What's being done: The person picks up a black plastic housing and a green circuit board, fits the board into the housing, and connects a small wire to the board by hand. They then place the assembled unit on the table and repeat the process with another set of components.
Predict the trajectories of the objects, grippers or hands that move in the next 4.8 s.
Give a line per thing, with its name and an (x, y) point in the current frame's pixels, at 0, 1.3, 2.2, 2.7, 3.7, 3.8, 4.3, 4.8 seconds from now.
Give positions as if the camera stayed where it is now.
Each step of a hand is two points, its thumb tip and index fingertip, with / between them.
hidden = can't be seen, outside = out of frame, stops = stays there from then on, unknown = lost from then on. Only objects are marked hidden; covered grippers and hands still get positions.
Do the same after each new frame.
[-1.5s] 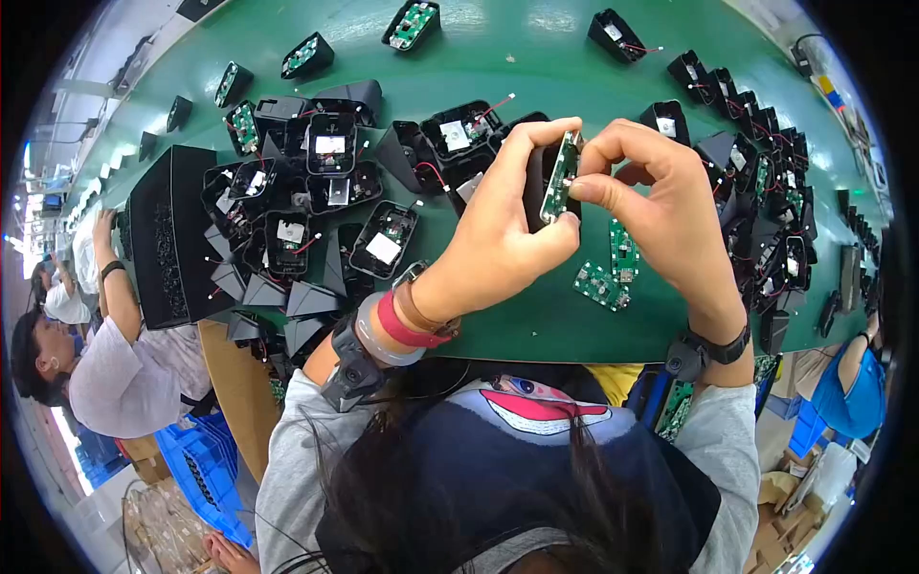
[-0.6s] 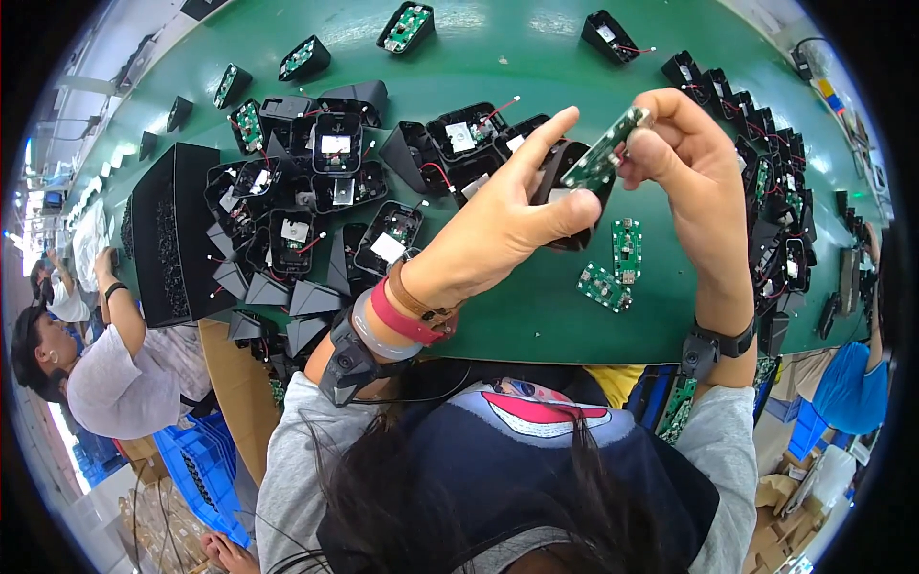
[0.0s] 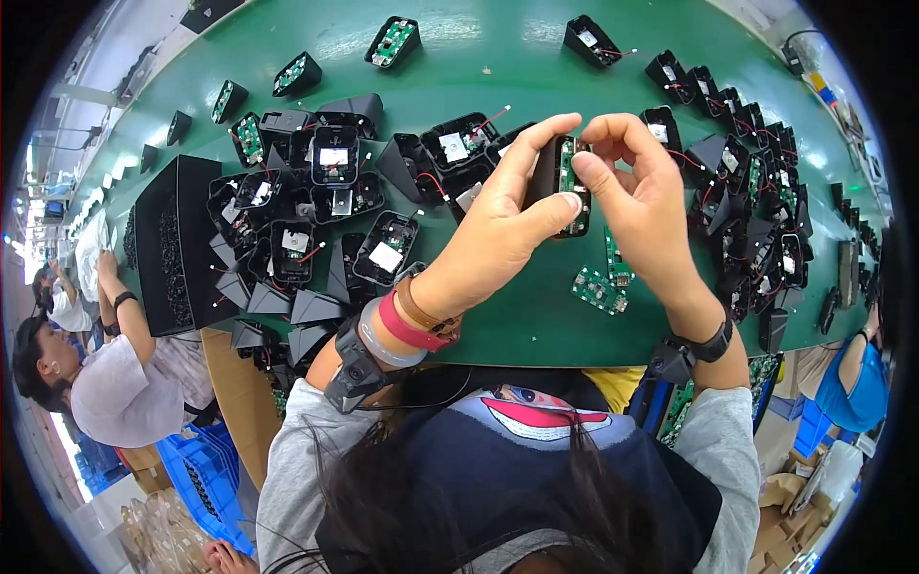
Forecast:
black plastic housing: (560, 187) (490, 56) (453, 35) stops
green circuit board: (572, 184) (489, 59) (459, 33) stops
black plastic housing: (592, 42) (592, 42) (547, 190) (539, 188) (551, 229) (549, 238) (561, 247) (554, 240)
green circuit board: (617, 258) (617, 258) (617, 258) (628, 171) (573, 177) (555, 201) (579, 183) (585, 198)
left hand: (573, 197)/(566, 120) (564, 194)/(537, 111) (539, 162)/(572, 149) (532, 150)/(554, 144) (577, 205)/(585, 188) (572, 208)/(575, 191) (585, 211)/(593, 200) (586, 207)/(601, 198)
right hand: (575, 166)/(580, 142) (501, 51)/(480, 45) (665, 237)/(686, 174) (614, 192)/(613, 121) (590, 182)/(545, 133) (583, 213)/(526, 164) (583, 214)/(564, 142) (611, 164)/(573, 136)

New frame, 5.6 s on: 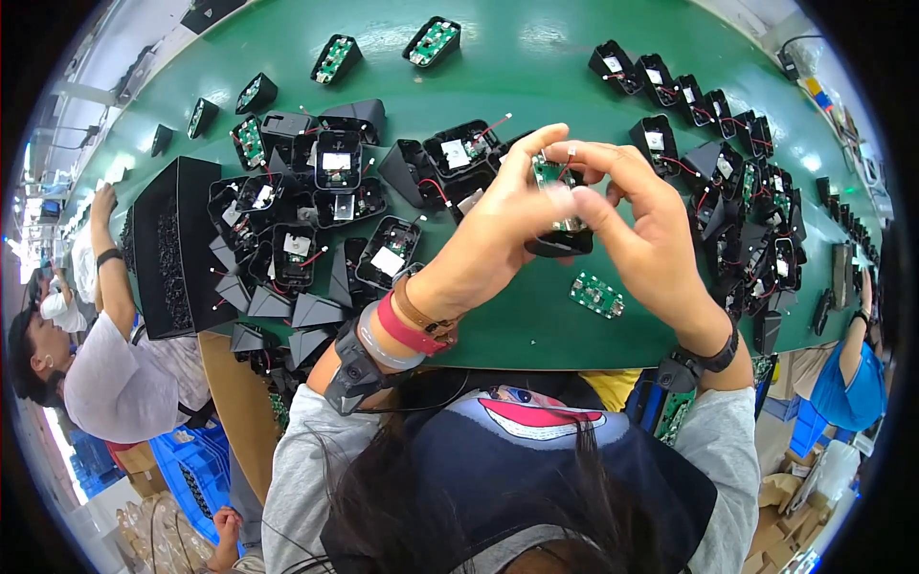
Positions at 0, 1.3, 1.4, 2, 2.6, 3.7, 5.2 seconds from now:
black plastic housing: (560, 215) (541, 196) (542, 198) (545, 209) (556, 210) (561, 194) (539, 190)
green circuit board: (556, 191) (555, 190) (556, 192) (555, 201) (574, 197) (575, 188) (539, 189)
left hand: (559, 185)/(561, 134) (571, 231)/(559, 133) (570, 231)/(560, 133) (556, 229)/(561, 139) (576, 247)/(581, 132) (581, 221)/(558, 119) (540, 208)/(530, 99)
right hand: (581, 196)/(562, 157) (582, 202)/(584, 186) (583, 203)/(585, 187) (580, 201)/(580, 192) (597, 212)/(595, 180) (584, 155)/(568, 150) (575, 204)/(539, 168)

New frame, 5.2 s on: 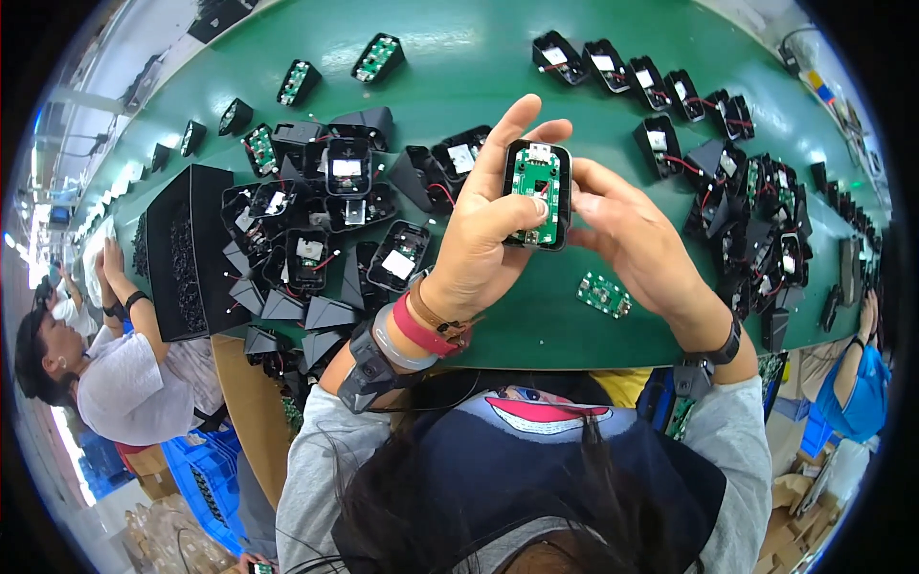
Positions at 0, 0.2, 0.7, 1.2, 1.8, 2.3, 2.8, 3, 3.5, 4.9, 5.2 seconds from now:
black plastic housing: (537, 194) (490, 165) (475, 56) (452, 56) stops
green circuit board: (537, 192) (490, 164) (475, 56) (452, 55) stops
black plastic housing: (557, 57) (557, 57) (557, 57) (536, 41) (571, 205) (541, 216) (541, 224) (547, 221) (549, 244) (581, 250) (581, 235)
green circuit board: (605, 296) (605, 296) (605, 296) (605, 296) (603, 294) (603, 212) (559, 192) (593, 147) (578, 207) (577, 260) (582, 247)
left hand: (542, 211)/(530, 102) (513, 177)/(486, 89) (514, 161)/(435, 93) (528, 156)/(532, 118) (554, 166)/(577, 158) (544, 172)/(575, 149) (569, 204)/(578, 160) (568, 193)/(581, 176) (575, 190)/(593, 196) (584, 258)/(601, 162) (595, 262)/(602, 152)
right hand: (577, 205)/(541, 170) (558, 194)/(533, 146) (498, 45)/(475, 43) (557, 69)/(525, 15) (613, 313)/(624, 282) (614, 241)/(617, 178) (579, 216)/(572, 149) (607, 182)/(604, 119) (594, 238)/(597, 169) (604, 283)/(596, 222) (605, 278)/(604, 234)

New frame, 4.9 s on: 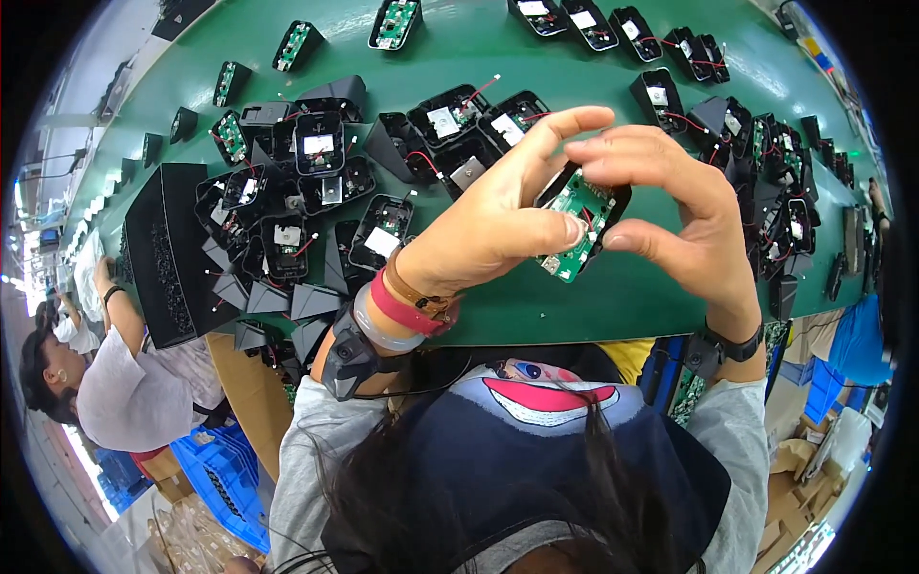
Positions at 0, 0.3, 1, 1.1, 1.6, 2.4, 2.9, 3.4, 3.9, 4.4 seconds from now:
black plastic housing: (582, 215) (579, 200) (571, 190) (574, 194) (572, 196) (561, 185) (569, 194) (584, 173) (585, 178) (598, 210)
green circuit board: (577, 227) (581, 212) (577, 184) (581, 188) (578, 187) (578, 177) (589, 187) (592, 171) (581, 165) (599, 192)
left hand: (585, 224)/(597, 118) (597, 228)/(598, 108) (593, 211)/(594, 130) (599, 218)/(601, 134) (593, 218)/(588, 125) (586, 213)/(580, 120) (586, 228)/(596, 138) (600, 215)/(603, 119) (598, 205)/(600, 123) (600, 184)/(619, 151)
right hand: (607, 251)/(595, 183) (608, 244)/(605, 197) (620, 200)/(621, 171) (604, 198)/(604, 167) (611, 197)/(605, 177) (607, 189)/(592, 132) (613, 201)/(606, 147) (620, 210)/(619, 173) (608, 187)/(605, 178) (619, 190)/(617, 177)

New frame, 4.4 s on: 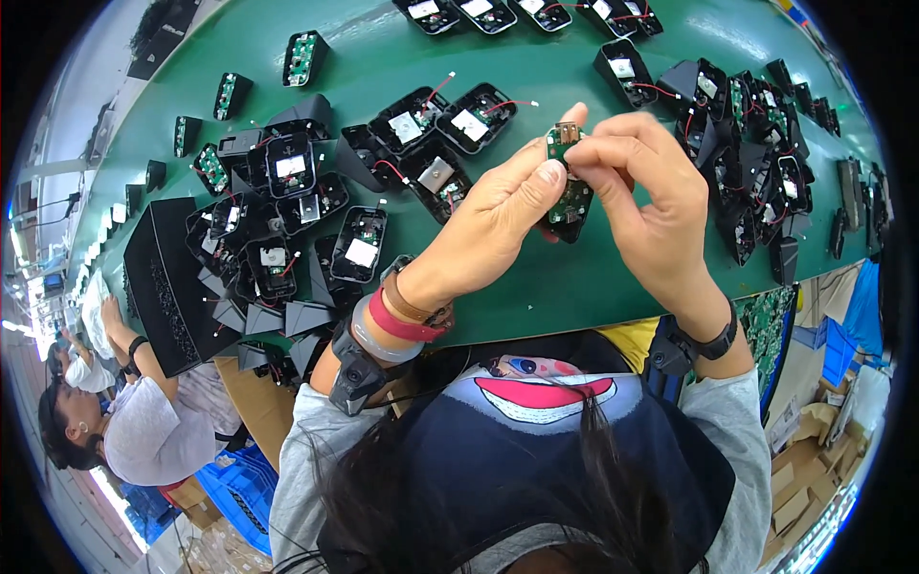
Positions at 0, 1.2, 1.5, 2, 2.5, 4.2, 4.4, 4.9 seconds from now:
black plastic housing: (566, 194) (556, 179) (557, 179) (550, 176) (524, 165) hidden (307, 348) (316, 351)
green circuit board: (566, 175) (549, 169) (544, 169) (535, 164) (506, 151) hidden hidden hidden
left hand: (561, 166)/(583, 130) (547, 189)/(552, 93) (555, 208)/(555, 97) (549, 202)/(557, 107) (528, 160)/(532, 106) (311, 374)/(294, 362) (332, 359)/(291, 354) (336, 357)/(306, 357)
right hand: (586, 170)/(580, 157) (569, 167)/(572, 119) (563, 165)/(558, 115) (550, 212)/(537, 144) (522, 207)/(527, 157) (695, 251)/(709, 245) (722, 233)/(742, 235) (738, 212)/(754, 202)

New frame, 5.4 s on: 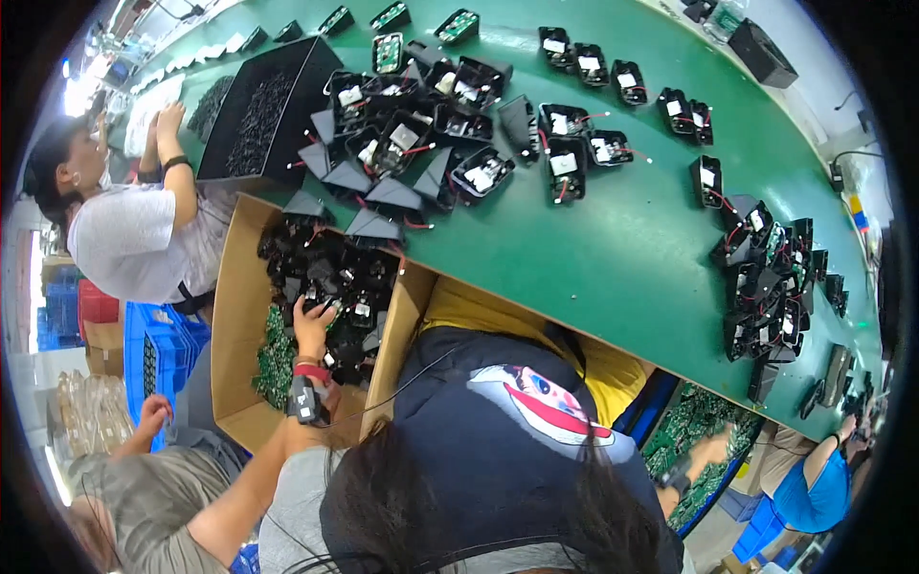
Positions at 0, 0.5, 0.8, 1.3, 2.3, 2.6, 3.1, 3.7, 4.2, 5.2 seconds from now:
black plastic housing: (314, 301) (281, 307) (236, 140) (509, 32) (489, 20) stops
handful of green circuit boards: (722, 438) (752, 307) (661, 253) (660, 267) stops
black plastic housing: (590, 65) (590, 65) (590, 65) (590, 65) (591, 31) (568, 40) (635, 66) (659, 82) (250, 247) hidden
black plastic housing: (676, 112) (676, 112) (676, 112) (676, 112) (676, 112) (676, 112) (676, 112) (676, 112) (676, 112) (641, 84)
left hand: (334, 309)/(309, 295) (274, 299)/(274, 291) (246, 136)/(233, 114) (517, 44)/(552, 9) (593, 56)/(584, 32) (566, 57)/(566, 35) (616, 84)/(632, 71) (645, 107)/(643, 79) (270, 232)/(261, 233) (633, 93)/(637, 59)
right hand: (787, 429)/(800, 426) (749, 329)/(767, 310) (663, 269)/(687, 224) (679, 348)/(713, 318) (684, 313)/(688, 303) (683, 313)/(686, 305) (687, 313)/(689, 305) (686, 304)/(688, 296) (684, 308)/(686, 298) (679, 323)/(682, 315)

